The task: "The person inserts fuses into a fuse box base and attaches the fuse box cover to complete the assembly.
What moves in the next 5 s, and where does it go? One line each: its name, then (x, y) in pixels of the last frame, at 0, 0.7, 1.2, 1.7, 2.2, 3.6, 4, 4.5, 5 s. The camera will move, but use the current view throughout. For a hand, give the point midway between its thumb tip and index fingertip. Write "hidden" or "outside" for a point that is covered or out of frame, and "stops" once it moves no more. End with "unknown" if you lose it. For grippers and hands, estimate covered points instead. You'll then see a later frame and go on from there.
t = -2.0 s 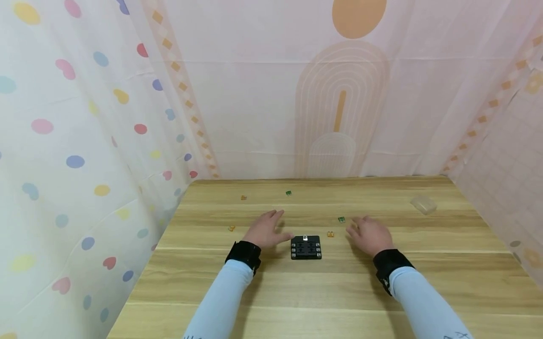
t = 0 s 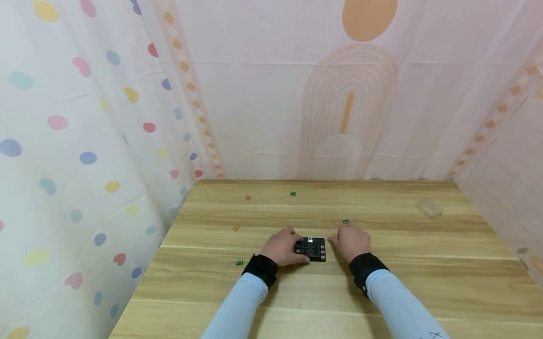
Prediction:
orange blade fuse: (334, 236) hidden hidden (338, 237) hidden (339, 232) (335, 232) (327, 235) (321, 238)
right hand: (322, 240) (324, 238) (326, 236) (329, 237) (328, 237) (326, 233) (321, 232) (313, 233) (306, 236)

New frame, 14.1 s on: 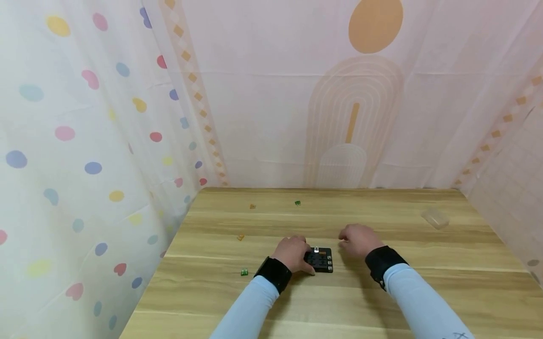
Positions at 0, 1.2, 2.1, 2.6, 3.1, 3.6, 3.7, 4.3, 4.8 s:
right hand: (327, 241) (335, 230) (335, 234) (336, 234) (338, 234) stops

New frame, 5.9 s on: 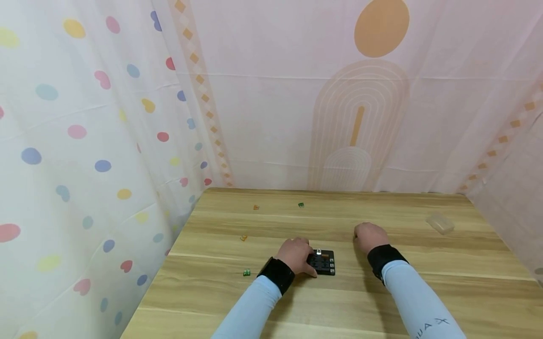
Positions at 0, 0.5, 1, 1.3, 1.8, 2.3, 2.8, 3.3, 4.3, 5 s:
green blade fuse: (356, 235) (356, 236) (354, 238) (351, 240) (348, 242) (346, 243) (343, 245) (337, 247) (327, 255) (324, 258)
right hand: (343, 238) (342, 238) (339, 239) (337, 240) (334, 243) (332, 244) (328, 246) (323, 246) (312, 255) (310, 258)

